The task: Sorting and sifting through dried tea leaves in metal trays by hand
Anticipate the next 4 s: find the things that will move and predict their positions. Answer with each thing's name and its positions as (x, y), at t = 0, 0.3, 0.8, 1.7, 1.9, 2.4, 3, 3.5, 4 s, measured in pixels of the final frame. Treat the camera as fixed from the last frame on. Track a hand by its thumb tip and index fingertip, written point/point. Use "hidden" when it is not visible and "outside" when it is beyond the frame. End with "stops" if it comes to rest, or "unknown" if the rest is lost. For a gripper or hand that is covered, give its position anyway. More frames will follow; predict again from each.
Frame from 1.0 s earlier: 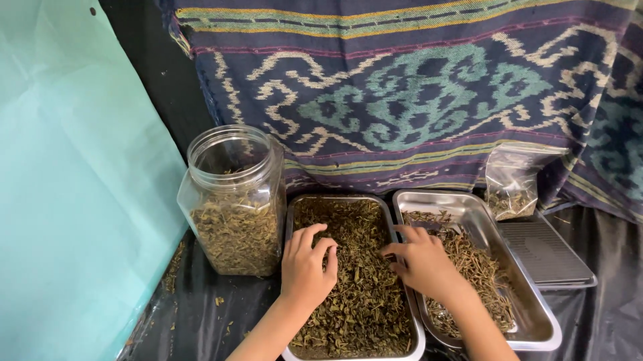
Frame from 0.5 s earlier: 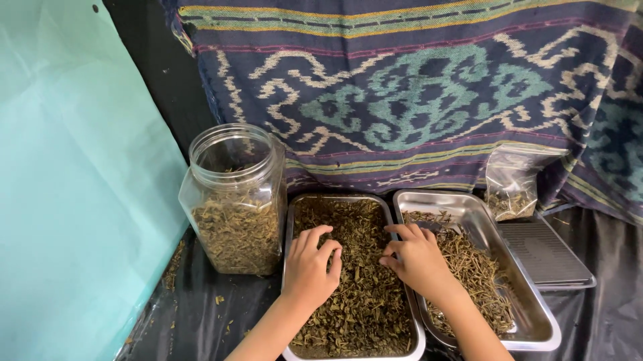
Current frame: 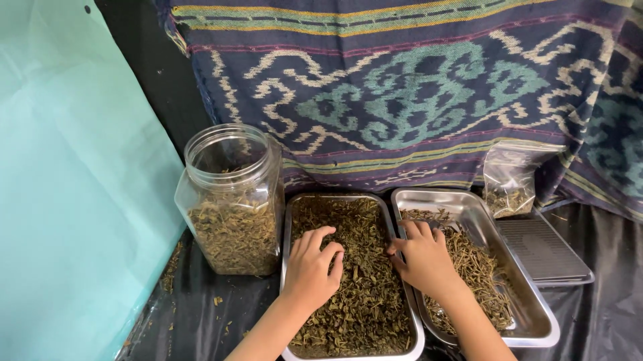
dried tea stem: hidden (389, 258) (385, 257) (430, 235) hidden hidden hidden hidden hidden
left hand: (341, 253)/(339, 252) (341, 254)/(339, 251) (340, 255)/(339, 252) (342, 257)/(339, 252) (344, 257)/(340, 252) (345, 262)/(342, 255) (342, 256)/(348, 235) (347, 261)/(344, 248) (346, 260)/(342, 250)
right hand: (394, 259)/(391, 253) (396, 263)/(394, 256) (385, 260)/(391, 256) (428, 240)/(433, 249) (390, 255)/(385, 247) (371, 257)/(373, 256) (374, 247)/(371, 245) (408, 240)/(410, 238) (371, 261)/(357, 240)

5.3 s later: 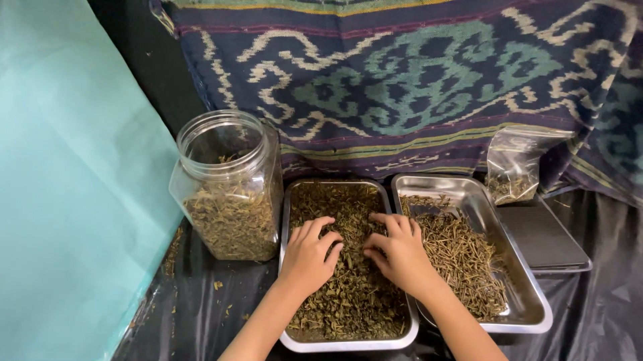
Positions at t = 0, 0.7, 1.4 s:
left hand: (340, 245)/(338, 239) (357, 260)/(350, 244) (353, 257)/(353, 247)
right hand: (367, 255)/(368, 250) (364, 246)/(364, 244) (354, 258)/(354, 256)

